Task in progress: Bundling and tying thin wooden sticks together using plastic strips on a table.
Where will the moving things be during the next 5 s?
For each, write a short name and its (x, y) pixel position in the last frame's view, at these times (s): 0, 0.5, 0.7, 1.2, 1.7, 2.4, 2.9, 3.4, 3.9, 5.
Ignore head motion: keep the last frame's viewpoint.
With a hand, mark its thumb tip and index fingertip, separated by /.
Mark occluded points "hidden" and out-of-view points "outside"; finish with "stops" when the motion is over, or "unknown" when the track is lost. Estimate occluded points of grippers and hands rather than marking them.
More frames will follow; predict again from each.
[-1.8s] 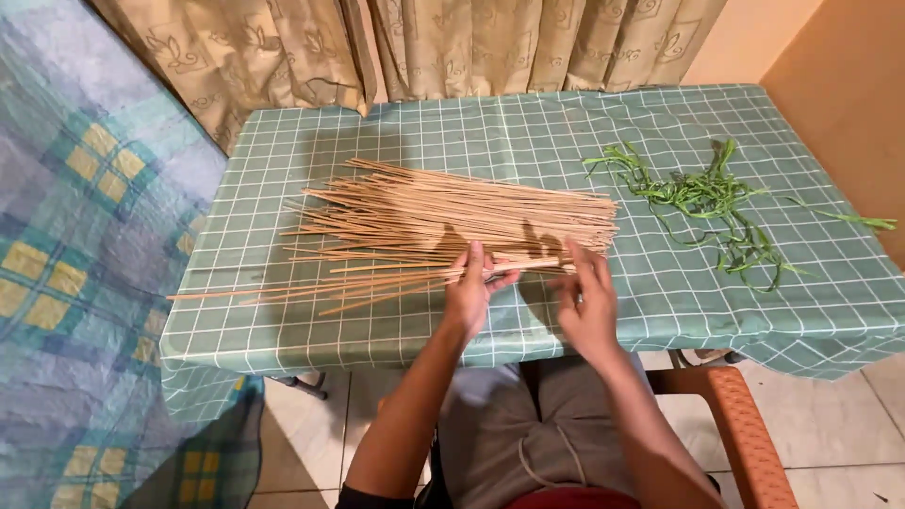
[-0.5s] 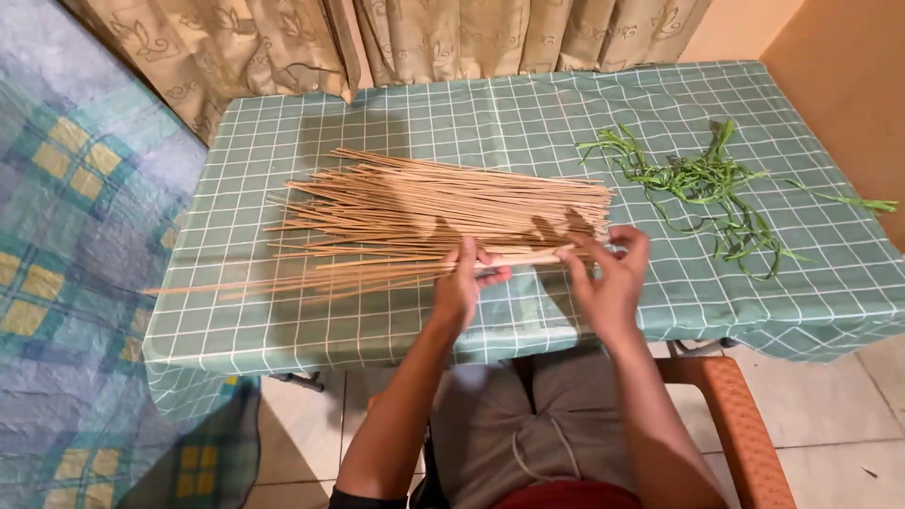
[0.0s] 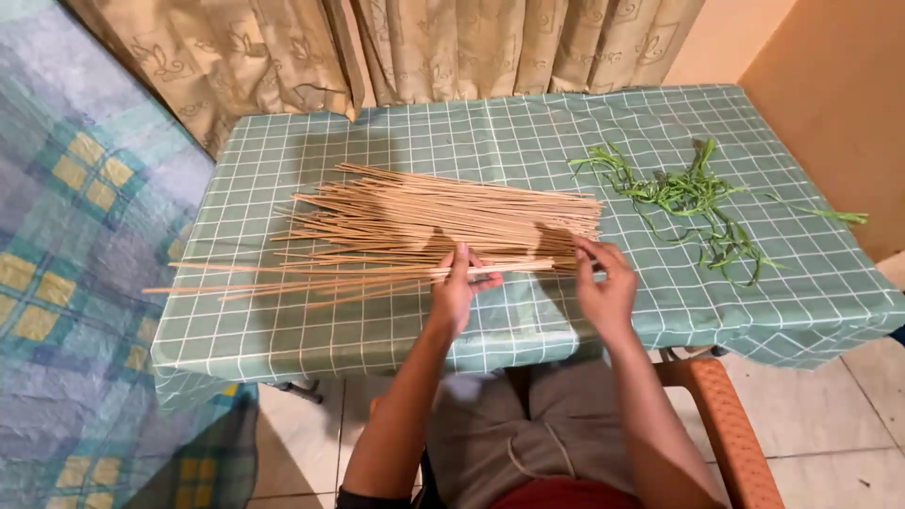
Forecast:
bundle of thin wooden sticks: (389, 277) (389, 274) (384, 270) (388, 265) (397, 272) (394, 273) (394, 267) (393, 264) (394, 272) (449, 208)
left hand: (457, 243)/(478, 267) (457, 246)/(476, 267) (451, 246)/(473, 254) (453, 248)/(474, 256) (472, 249)/(478, 257) (466, 249)/(474, 258) (468, 246)/(480, 250) (467, 248)/(482, 256) (465, 244)/(473, 254) (482, 249)/(498, 262)
right hand: (582, 255)/(576, 240) (564, 246)/(567, 243) (588, 239)/(579, 242) (565, 285)/(557, 279) (570, 273)/(566, 266) (571, 250)/(569, 236) (582, 235)/(579, 232) (566, 266)/(568, 265) (563, 268)/(568, 248) (510, 294)/(514, 317)

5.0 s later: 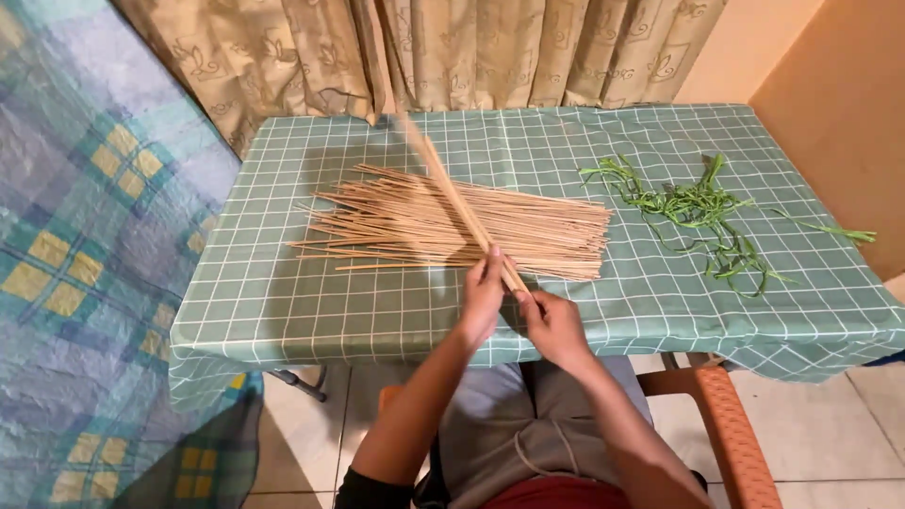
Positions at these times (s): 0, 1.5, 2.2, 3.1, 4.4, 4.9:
bundle of thin wooden sticks: (464, 209) (488, 192) (504, 186) (459, 173) (462, 184) (465, 181)
left hand: (494, 250)/(509, 263) (482, 250)/(508, 269) (507, 252)/(520, 269) (485, 244)/(492, 259) (466, 239)/(486, 257) (472, 243)/(490, 259)
right hand: (520, 294)/(522, 317) (603, 254)/(594, 245) (520, 299)/(518, 283) (582, 298)/(578, 283) (578, 287)/(582, 272) (584, 285)/(588, 283)

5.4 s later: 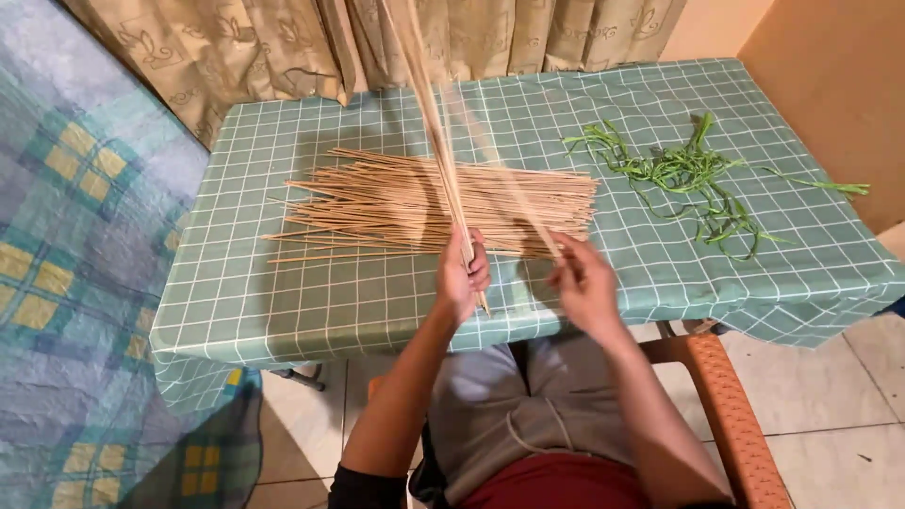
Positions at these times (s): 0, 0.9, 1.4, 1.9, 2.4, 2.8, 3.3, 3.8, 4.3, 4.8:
bundle of thin wooden sticks: (444, 158) (442, 157) (450, 156) (466, 156) (475, 156) (476, 157) (473, 159) (474, 165) (458, 166) (450, 163)
thin wooden stick: hidden hidden hidden hidden hidden hidden hidden hidden (472, 179) (409, 208)
left hand: (454, 223)/(480, 239) (449, 221)/(467, 243) (440, 219)/(475, 246) (460, 219)/(485, 245) (473, 224)/(489, 248) (460, 220)/(492, 247) (455, 221)/(488, 247) (455, 224)/(489, 251) (462, 229)/(480, 249) (479, 231)/(494, 243)
right hand: (565, 264)/(553, 234) (561, 248)/(554, 243) (565, 249)/(563, 240) (569, 252)/(566, 243) (571, 253)/(565, 246) (574, 253)/(565, 246) (576, 251)/(569, 242) (552, 263)/(550, 264) (576, 248)/(575, 248) (519, 294)/(510, 299)

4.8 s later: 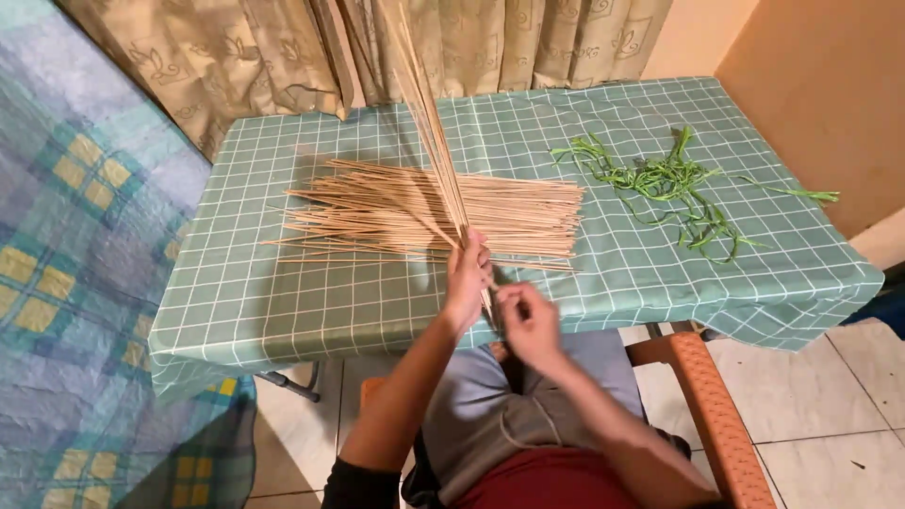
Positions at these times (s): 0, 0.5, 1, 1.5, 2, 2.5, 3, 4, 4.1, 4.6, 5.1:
bundle of thin wooden sticks: (441, 167) (410, 173) (428, 173) (444, 167) (423, 167) (444, 161) (451, 163) (406, 168) (406, 171) (398, 184) (421, 165)
long thin wooden stick: hidden hidden hidden hidden hidden hidden hidden (443, 163) (445, 168) (423, 166) (446, 155)
left hand: (469, 231)/(484, 244) (413, 227)/(453, 246) (439, 233)/(474, 251) (451, 231)/(478, 254) (435, 228)/(462, 248) (473, 229)/(486, 248) (493, 235)/(487, 258) (456, 229)/(468, 244) (455, 228)/(467, 244) (455, 229)/(465, 239) (437, 233)/(474, 249)
right hand: (508, 291)/(499, 296) (493, 333)/(491, 307) (489, 316)/(497, 299) (495, 313)/(500, 297) (554, 279)/(546, 264) (497, 298)/(492, 281) (497, 299)/(505, 290) (486, 349)/(497, 317) (487, 344)/(498, 318) (493, 324)/(498, 325) (486, 312)/(495, 315)

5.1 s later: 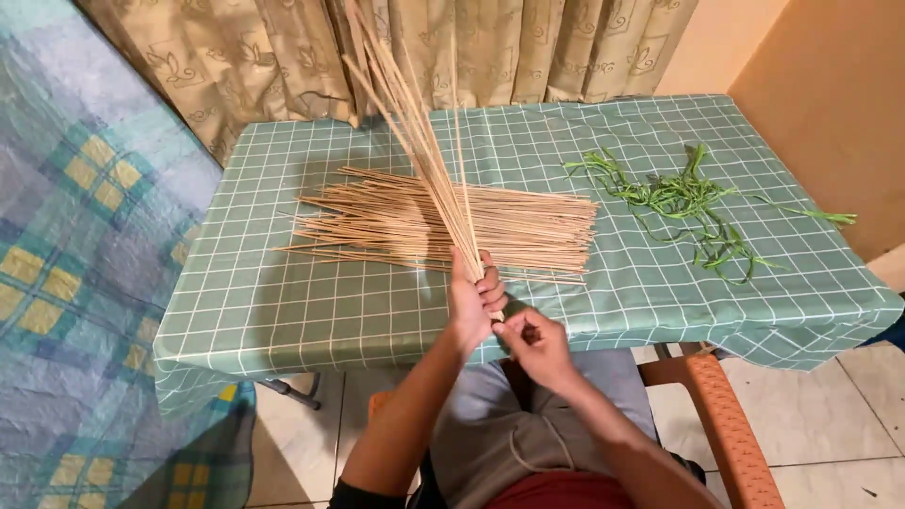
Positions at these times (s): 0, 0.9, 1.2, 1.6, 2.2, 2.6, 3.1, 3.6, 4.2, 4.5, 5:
bundle of thin wooden sticks: (436, 177) (438, 172) (429, 173) (453, 170) (431, 170) (468, 169) (448, 167) (431, 169) (429, 169) (439, 169) (445, 170)
thin wooden stick: hidden hidden (477, 251) (453, 226) (461, 234) hidden hidden hidden hidden hidden hidden
thin wooden stick: hidden hidden hidden hidden hidden hidden hidden (485, 234) (550, 197) (554, 196) (476, 206)
left hand: (450, 245)/(486, 263) (455, 244)/(483, 270) (443, 242)/(472, 267) (482, 246)/(499, 266) (448, 243)/(478, 273) (462, 245)/(492, 278) (451, 243)/(484, 271) (440, 241)/(474, 266) (439, 241)/(474, 266) (450, 242)/(480, 269) (496, 252)/(491, 262)
right hand: (497, 327)/(505, 330) (551, 295)/(553, 291) (603, 290)/(588, 261) (532, 309)/(527, 294) (498, 367)/(494, 337) (528, 306)/(530, 308) (575, 270)/(574, 260) (599, 253)/(592, 244) (658, 225)/(660, 229) (563, 279)/(570, 275) (491, 327)/(493, 316)

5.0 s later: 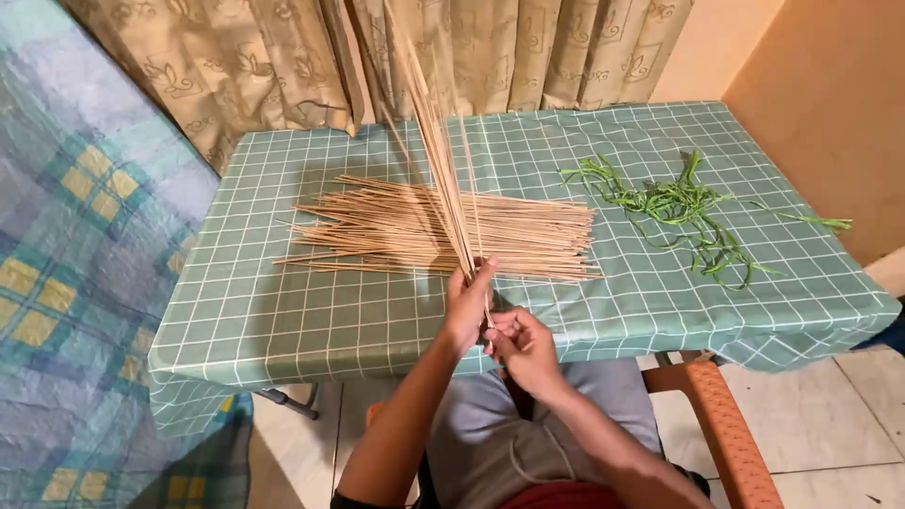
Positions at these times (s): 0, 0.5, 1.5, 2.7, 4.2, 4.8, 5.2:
bundle of thin wooden sticks: (443, 177) (438, 186) (443, 179) (420, 173) (404, 173) (435, 183) (449, 184)
thin wooden stick: hidden hidden hidden (535, 215) (543, 201) (470, 218) hidden
thin wooden stick: hidden hidden hidden (591, 263) (593, 282) stops
left hand: (494, 259)/(489, 268) (465, 248)/(485, 270) (446, 247)/(483, 273) (435, 248)/(470, 271) (427, 250)/(461, 264) (463, 244)/(484, 279) (445, 248)/(482, 278)
right hand: (489, 334)/(492, 322) (482, 343)/(485, 321) (565, 281)/(568, 272) (635, 236)/(633, 234) (533, 299)/(530, 289) (484, 334)/(492, 330) (493, 346)/(502, 328)

